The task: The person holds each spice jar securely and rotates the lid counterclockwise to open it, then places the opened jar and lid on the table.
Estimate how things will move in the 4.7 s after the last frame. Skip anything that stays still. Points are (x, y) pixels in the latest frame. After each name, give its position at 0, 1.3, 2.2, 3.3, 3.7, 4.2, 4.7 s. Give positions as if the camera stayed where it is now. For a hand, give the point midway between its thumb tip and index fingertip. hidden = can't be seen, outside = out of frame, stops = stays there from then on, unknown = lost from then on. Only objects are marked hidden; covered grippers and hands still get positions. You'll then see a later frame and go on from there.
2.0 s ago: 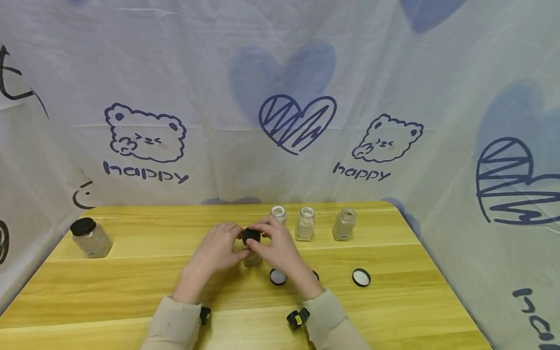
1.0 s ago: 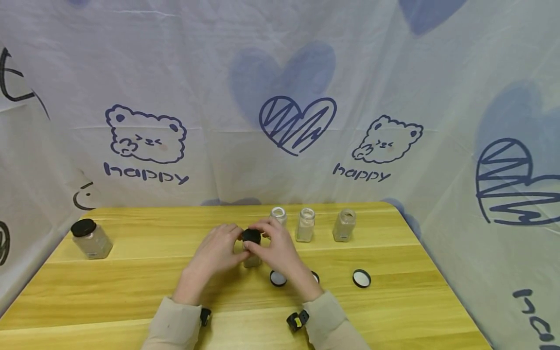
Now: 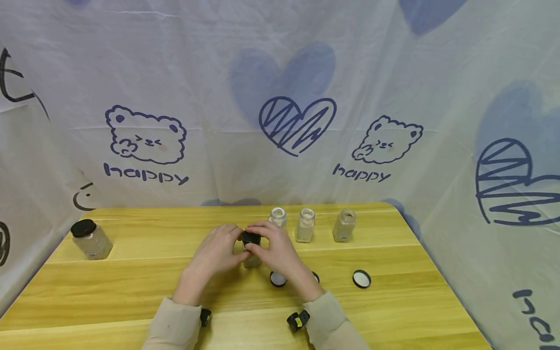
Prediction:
glass spice jar with brown powder: (252, 258) (252, 258) (252, 257) (248, 233) stops
black jar lid with white liner: (251, 237) (252, 236) (251, 236) (257, 242) (249, 256) (248, 270) (248, 272)
left hand: (247, 243) (247, 243) (247, 243) (247, 230) (246, 227) stops
right hand: (246, 234) (247, 233) (247, 230) (256, 237) (248, 252) (247, 262) (249, 267)

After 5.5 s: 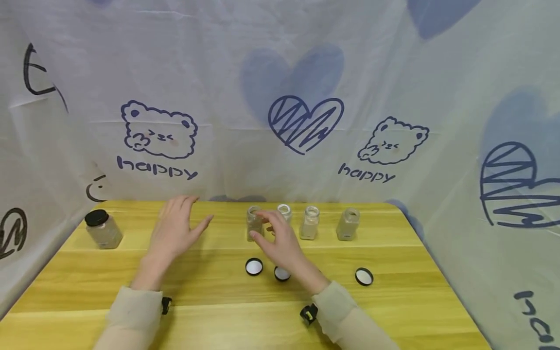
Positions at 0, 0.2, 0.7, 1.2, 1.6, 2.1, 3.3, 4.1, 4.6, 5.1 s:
glass spice jar with tan powder: (105, 232) (105, 232) (105, 232) (107, 231) (129, 232) (173, 234) (229, 243) stops
black jar lid with stained white liner: (96, 218) (96, 218) (96, 218) (98, 217) (121, 218) (167, 219) (229, 228) stops
left hand: (206, 205) (171, 202) (100, 213) (108, 222) (129, 224) (169, 228) (226, 235) stops
right hand: (253, 220) (246, 213) (215, 204) (182, 202) (168, 209) (175, 216) (227, 223) stops

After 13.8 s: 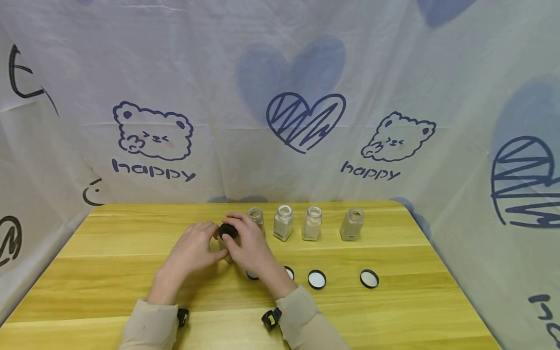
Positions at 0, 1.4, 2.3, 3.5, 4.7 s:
glass spice jar with tan powder: (227, 248) (227, 247) (228, 248) (230, 240) (227, 231)
black jar lid with stained white liner: (227, 231) (228, 231) (227, 233) (248, 224) (228, 267)
left hand: (225, 242) (226, 242) (225, 241) (227, 237) (225, 229)
right hand: (225, 224) (225, 225) (223, 228) (244, 221) (228, 261)

